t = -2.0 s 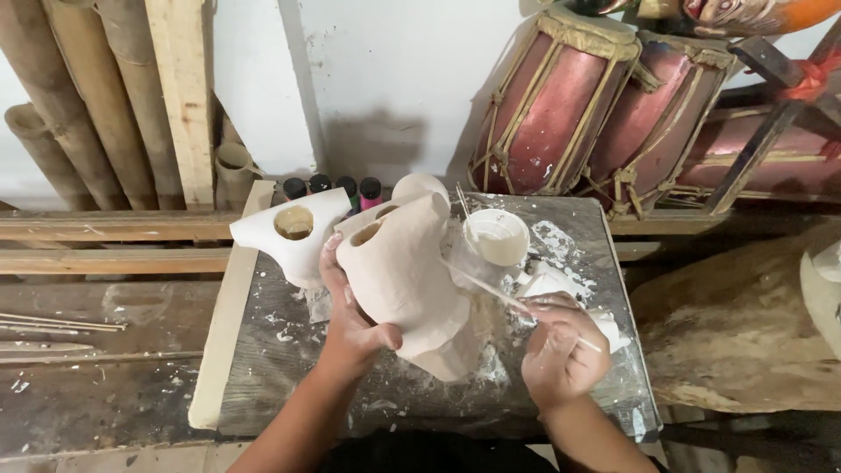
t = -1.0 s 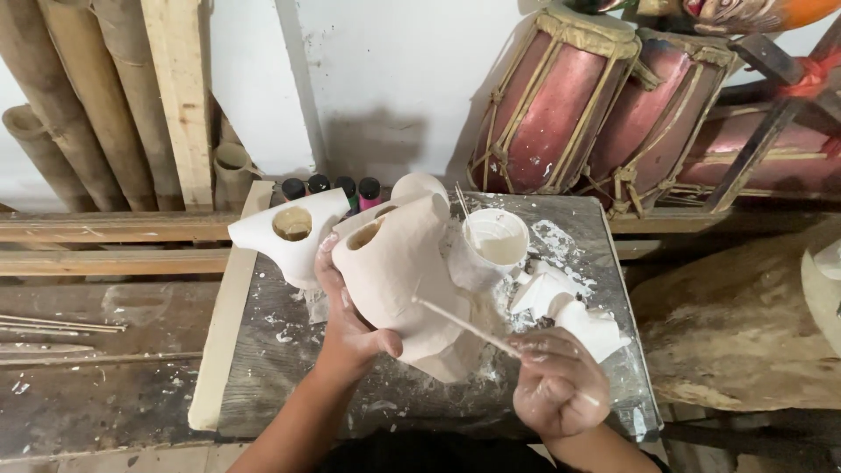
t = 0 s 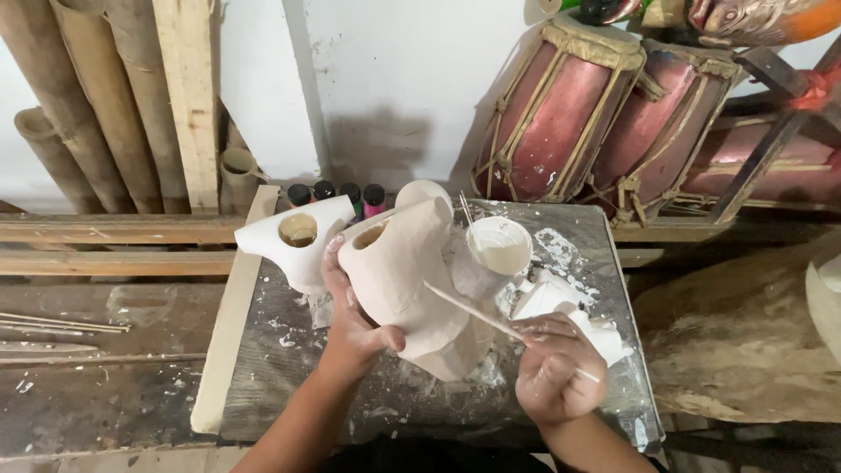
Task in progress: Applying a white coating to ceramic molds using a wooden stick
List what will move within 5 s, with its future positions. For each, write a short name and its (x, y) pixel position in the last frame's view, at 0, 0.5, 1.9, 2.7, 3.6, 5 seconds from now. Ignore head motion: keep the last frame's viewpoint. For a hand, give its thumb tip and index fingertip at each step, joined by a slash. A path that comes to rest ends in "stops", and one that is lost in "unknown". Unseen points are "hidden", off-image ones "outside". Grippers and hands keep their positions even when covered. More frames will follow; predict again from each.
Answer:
thin white-coated wooden stick: (513, 332) (527, 289) (534, 316) (527, 293) (519, 332) (514, 357)
left hand: (391, 344)/(341, 227) (413, 331)/(333, 222) (412, 345)/(334, 238) (412, 350)/(335, 241) (421, 347)/(339, 234) (414, 351)/(329, 238)
right hand: (559, 355)/(535, 341) (533, 297)/(528, 288) (536, 317)/(537, 316) (529, 297)/(530, 293) (523, 340)/(517, 341) (518, 364)/(508, 363)

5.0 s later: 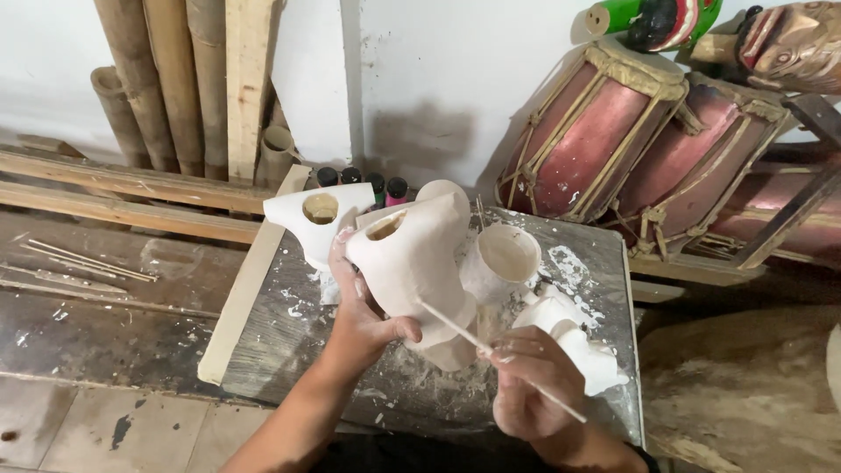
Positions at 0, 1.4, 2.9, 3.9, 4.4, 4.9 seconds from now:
thin white-coated wooden stick: (501, 360) (497, 363) (518, 337) (485, 292) (486, 369) (510, 354)
left hand: (406, 334)/(348, 221) (410, 327)/(347, 216) (407, 325)/(353, 216) (413, 326)/(361, 214) (405, 316)/(370, 203) (389, 316)/(365, 206)
right hand: (503, 367)/(494, 365) (499, 371)/(489, 365) (522, 346)/(514, 344) (514, 279)/(505, 292) (489, 376)/(487, 369) (509, 360)/(503, 348)

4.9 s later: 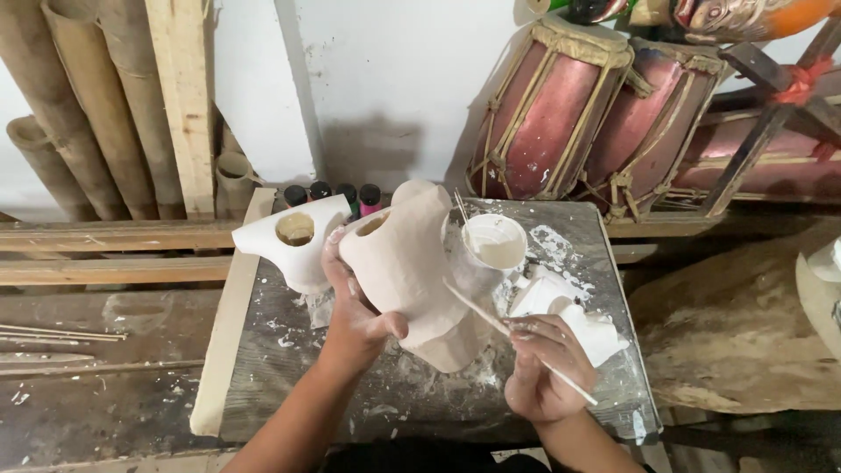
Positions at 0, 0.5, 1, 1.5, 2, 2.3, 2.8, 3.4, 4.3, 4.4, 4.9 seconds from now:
white carved torso figure: (411, 279) (408, 278) (410, 283) (411, 283) (399, 287) (418, 306) (414, 298) (411, 274) (422, 267) (419, 264) (429, 269)
thin white-coated wooden stick: (520, 343) (499, 366) (526, 332) (516, 362) (523, 240) (495, 245) (521, 239) (542, 297) (513, 333) (510, 335) (536, 329)
left hand: (396, 331)/(346, 220) (395, 331)/(346, 224) (387, 334)/(348, 227) (382, 337)/(348, 224) (387, 335)/(333, 235) (407, 331)/(360, 244) (391, 314)/(336, 233) (387, 286)/(329, 222) (395, 278)/(338, 212) (396, 277)/(339, 213) (405, 277)/(351, 215)
right hand: (521, 350)/(513, 339) (499, 373)/(496, 364) (528, 332)/(511, 325) (511, 366)/(513, 358) (537, 231)/(541, 237) (499, 255)/(484, 254) (524, 246)/(517, 243) (583, 308)/(579, 299) (542, 350)/(549, 345) (535, 357)/(536, 341) (564, 351)/(573, 345)

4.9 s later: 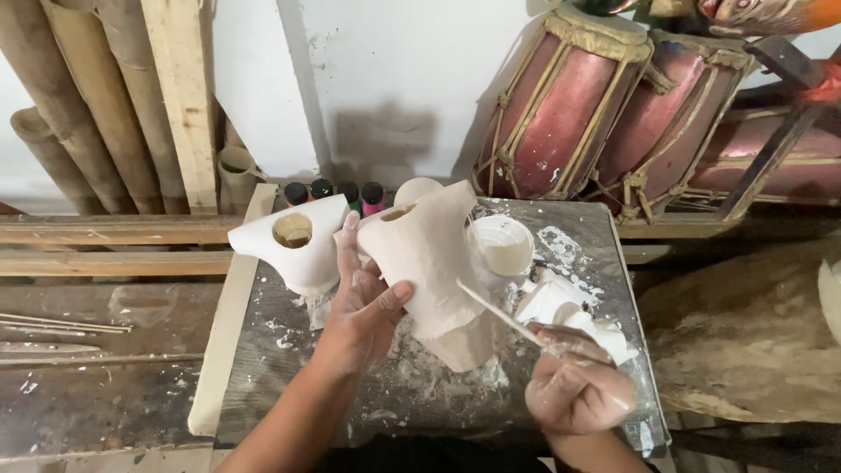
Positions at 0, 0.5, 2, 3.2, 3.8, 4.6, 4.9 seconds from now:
white carved torso figure: (430, 276) (436, 275) (430, 281) (434, 293) (425, 289) stops
thin white-coated wooden stick: (541, 343) (528, 354) (554, 341) (496, 288) (543, 327) (534, 359) (533, 363)
left hand: (405, 285)/(350, 217) (410, 285)/(352, 221) (401, 295)/(348, 215) (390, 304)/(360, 216) (382, 304)/(346, 213) stops
right hand: (571, 368)/(580, 362) (555, 375)/(560, 367) (588, 368)/(595, 358) (537, 273)/(523, 280) (600, 335)/(579, 326) (560, 373)/(563, 371) (573, 392)/(554, 376)

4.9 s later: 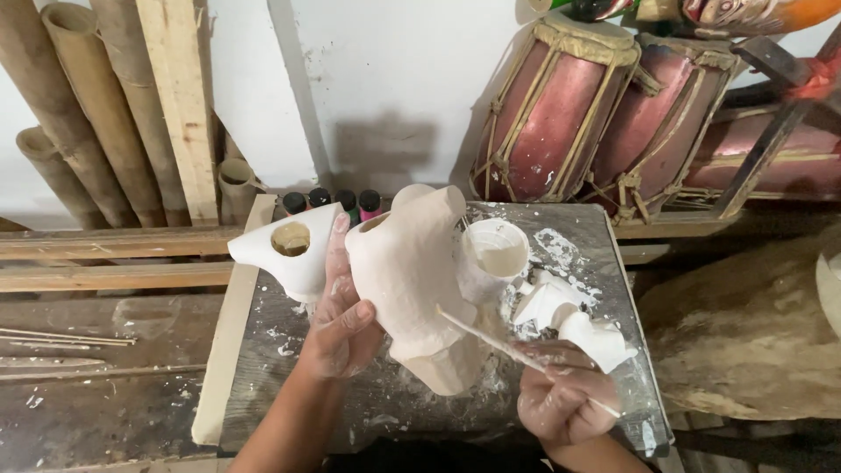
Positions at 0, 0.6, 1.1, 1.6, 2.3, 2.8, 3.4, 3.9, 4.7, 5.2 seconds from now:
white carved torso figure: (414, 288) (415, 291) (418, 293) (421, 297) (422, 300) (418, 295) (415, 291) (415, 287) (406, 282) (398, 277)
thin white-coated wooden stick: (528, 361) (533, 354) (542, 325) (522, 360) (523, 362) (539, 324) (514, 359) (528, 355) (495, 250) (560, 233)
left hand: (372, 306)/(341, 215) (371, 308)/(341, 216) (375, 309)/(344, 215) (375, 312)/(346, 217) (368, 313)/(354, 222) (366, 309)/(351, 218) (371, 307)/(341, 218) (371, 306)/(337, 220) (386, 295)/(322, 222) (371, 287)/(309, 219)
right hand: (568, 389)/(550, 374) (561, 377)/(562, 365) (575, 352)/(566, 336) (551, 387)/(544, 374) (557, 386)/(550, 376) (553, 324)/(560, 328) (518, 387)/(537, 370) (536, 365)/(550, 366) (489, 259)/(490, 258) (591, 225)/(581, 224)

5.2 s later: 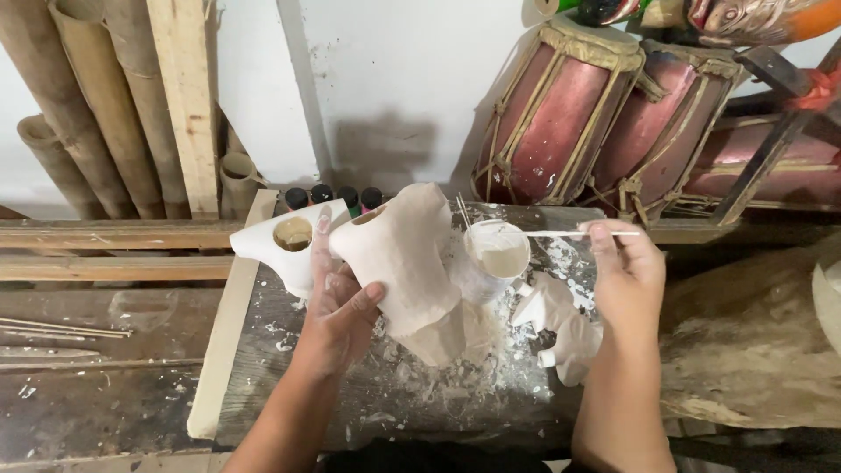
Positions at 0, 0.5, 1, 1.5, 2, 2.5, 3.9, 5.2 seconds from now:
thin white-coated wooden stick: (565, 234) (566, 247) (519, 332) (514, 345) (522, 348) (511, 357) (518, 356) (562, 288)
right hand: (596, 227)/(586, 225) (602, 245)/(586, 245) (570, 354)/(557, 347) (549, 369)/(544, 353) (554, 377)/(549, 356) (545, 380)/(536, 363) (554, 380)/(539, 366) (611, 304)/(589, 302)

